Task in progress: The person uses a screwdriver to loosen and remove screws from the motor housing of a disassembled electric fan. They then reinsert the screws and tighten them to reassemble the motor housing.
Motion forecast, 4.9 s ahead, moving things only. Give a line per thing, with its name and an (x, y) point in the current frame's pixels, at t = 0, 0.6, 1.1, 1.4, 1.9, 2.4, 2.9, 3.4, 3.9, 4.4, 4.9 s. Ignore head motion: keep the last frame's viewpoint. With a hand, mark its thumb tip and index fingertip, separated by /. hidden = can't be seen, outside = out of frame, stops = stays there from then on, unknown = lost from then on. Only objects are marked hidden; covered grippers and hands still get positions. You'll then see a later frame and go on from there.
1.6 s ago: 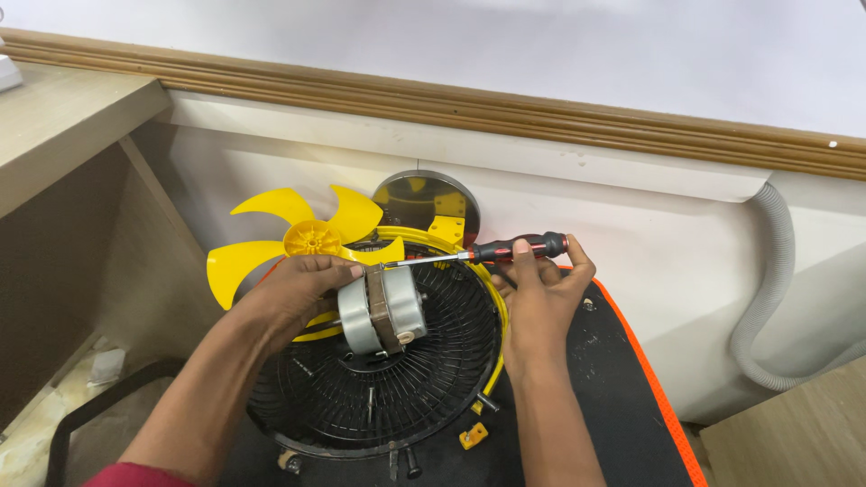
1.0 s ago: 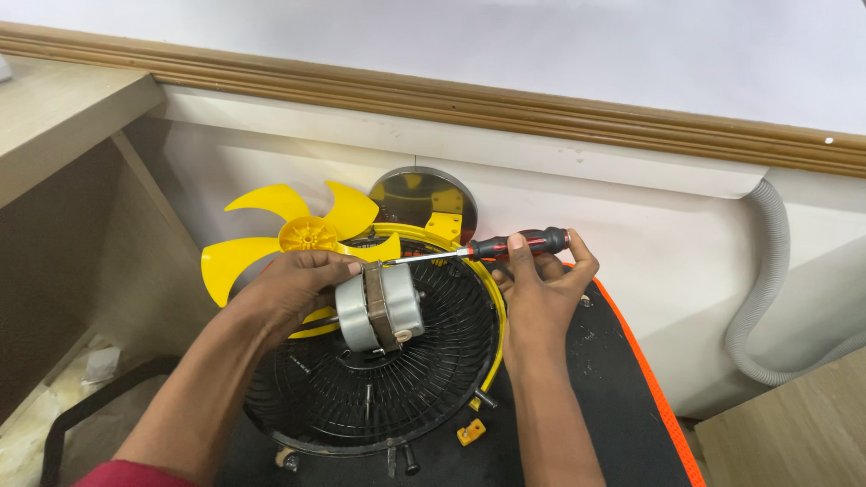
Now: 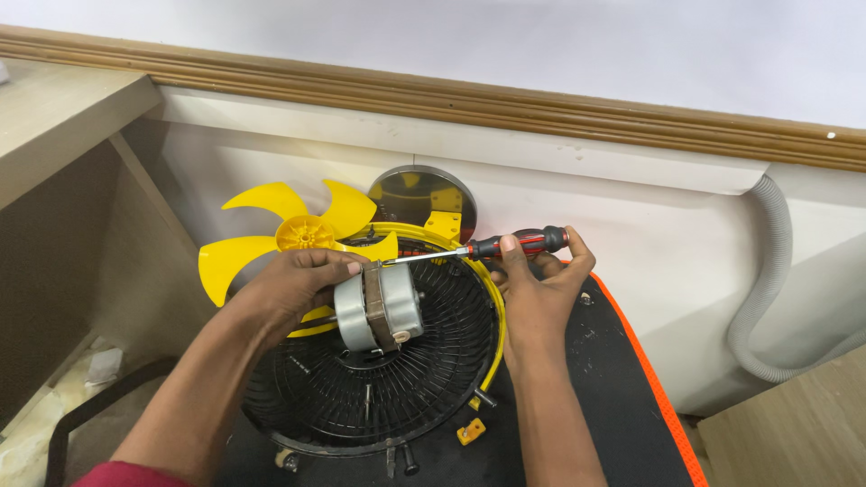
red and black screwdriver: (492, 246) (493, 250) (488, 246) (491, 243) (491, 245) (492, 240) (492, 244) (494, 253) (481, 284) (390, 342) (422, 368)
silver fan motor: (377, 306) (379, 308) (377, 306) (379, 308) (381, 310) (380, 309) (378, 309) (382, 308) (379, 305) (371, 297) (325, 255)
left hand: (354, 263)/(369, 272) (356, 264)/(367, 272) (353, 264)/(364, 275) (356, 268)/(364, 273) (357, 270)/(363, 275) (357, 270)/(365, 275) (353, 268)/(361, 272) (363, 269)/(367, 274) (357, 265)/(358, 266) (375, 350)/(355, 257) (320, 287)/(295, 230)
right hand: (505, 249)/(562, 232) (514, 243)/(564, 233) (514, 244)/(564, 231) (514, 241)/(567, 225) (510, 244)/(563, 229) (507, 242)/(564, 217) (511, 245)/(565, 227) (512, 242)/(566, 238) (485, 264)/(527, 231) (390, 359)/(407, 337) (388, 363)/(409, 360)

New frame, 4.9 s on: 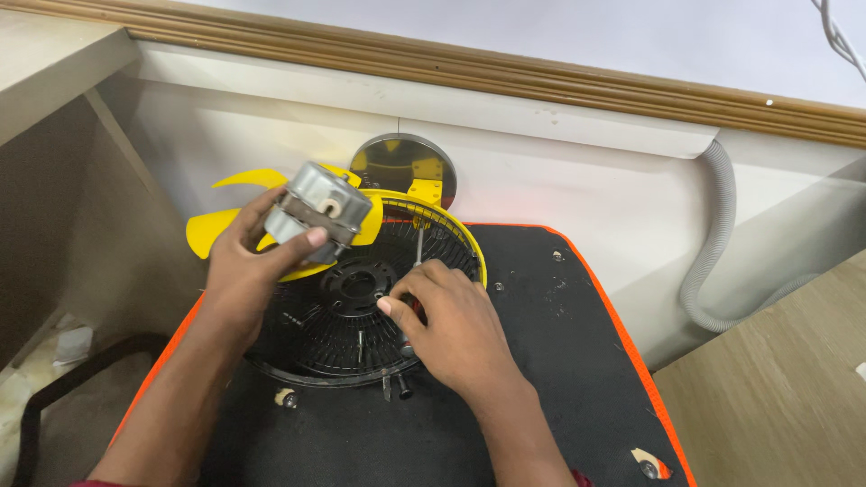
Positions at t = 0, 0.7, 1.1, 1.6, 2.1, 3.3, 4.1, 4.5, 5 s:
silver fan motor: (319, 212) (362, 252) (369, 250) (368, 258) (382, 262) (369, 258) (375, 270) (369, 242) (369, 242)
black wire fan grille: (357, 291) (357, 291) (357, 291) (357, 291) (370, 290) (370, 281) (365, 282) (364, 274) (365, 270)
left hand: (318, 239)/(289, 190) (361, 302)/(361, 235) (357, 369)/(344, 329) (377, 368)/(370, 320) (378, 349)/(375, 296) (344, 354)/(350, 303) (350, 353)/(357, 315) (337, 334)/(345, 307) (342, 337)/(341, 312)
right hand: (382, 307)/(400, 307) (407, 283)/(408, 281) (409, 280)/(411, 276) (438, 247)/(438, 253) (390, 388)/(393, 343) (379, 361)/(402, 335) (370, 363)/(406, 368) (409, 335)/(415, 326) (393, 364)/(402, 343)

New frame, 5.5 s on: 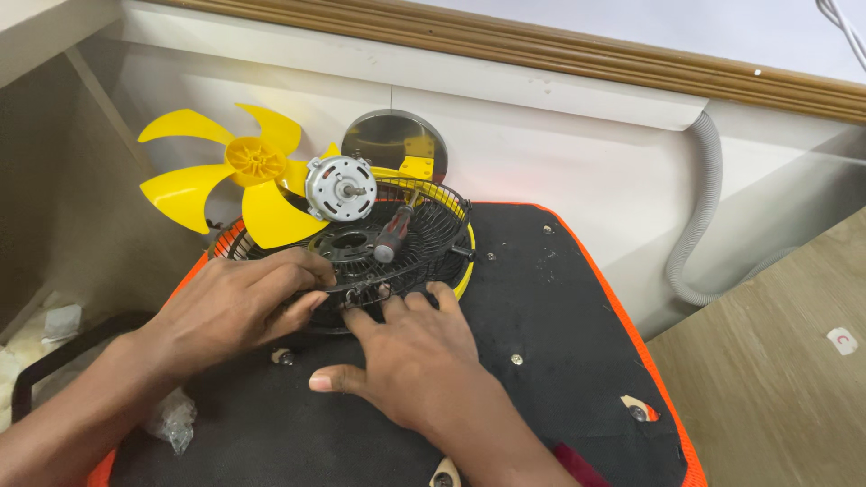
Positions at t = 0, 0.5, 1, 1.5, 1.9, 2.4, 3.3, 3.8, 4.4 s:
black wire fan grille: (344, 243) (345, 240) (343, 235) (342, 236) (343, 247) (343, 262) (342, 270) stops
small metal screw: hidden hidden hidden hidden hidden hidden hidden (358, 244) (382, 206)
left hand: (317, 308)/(314, 286) (317, 296)/(311, 277) (314, 288)/(307, 268) (312, 286)/(304, 266) (321, 296)/(312, 281) (320, 313)/(299, 324) (337, 271)/(334, 267) (351, 240)/(359, 237) (348, 208)/(319, 155)
right hand: (300, 378)/(342, 300) (328, 351)/(361, 324) (340, 345)/(373, 307) (380, 299)/(396, 285) (435, 219)/(450, 218) (410, 236)/(412, 234) (393, 260)/(397, 258) (393, 252)/(395, 247) (388, 218)/(391, 205)

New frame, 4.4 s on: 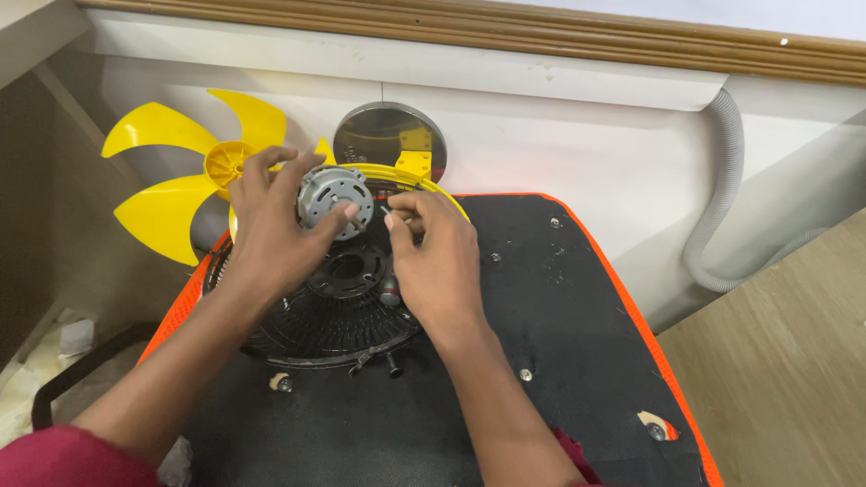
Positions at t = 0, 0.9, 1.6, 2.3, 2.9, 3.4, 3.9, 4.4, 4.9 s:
silver fan motor: (334, 202) (339, 206) (317, 258) (342, 270) (337, 248) (339, 242) (349, 249) stops
small metal screw: (386, 210) hidden hidden (402, 229) (378, 215) (378, 204) (386, 221) stops
left hand: (350, 212)/(316, 156) (347, 211)/(333, 157) (347, 231)/(346, 199) (402, 240)/(402, 222) (375, 221)/(375, 208) (371, 206)/(379, 194) (382, 223)/(384, 213) stops
right hand: (393, 223)/(396, 208) (403, 243)/(399, 239) (402, 243)/(403, 234) (412, 215)/(412, 221) (392, 211)/(385, 244) (396, 212)/(384, 240) (394, 216)/(388, 242) (394, 221)/(390, 236) (394, 213)/(386, 241)

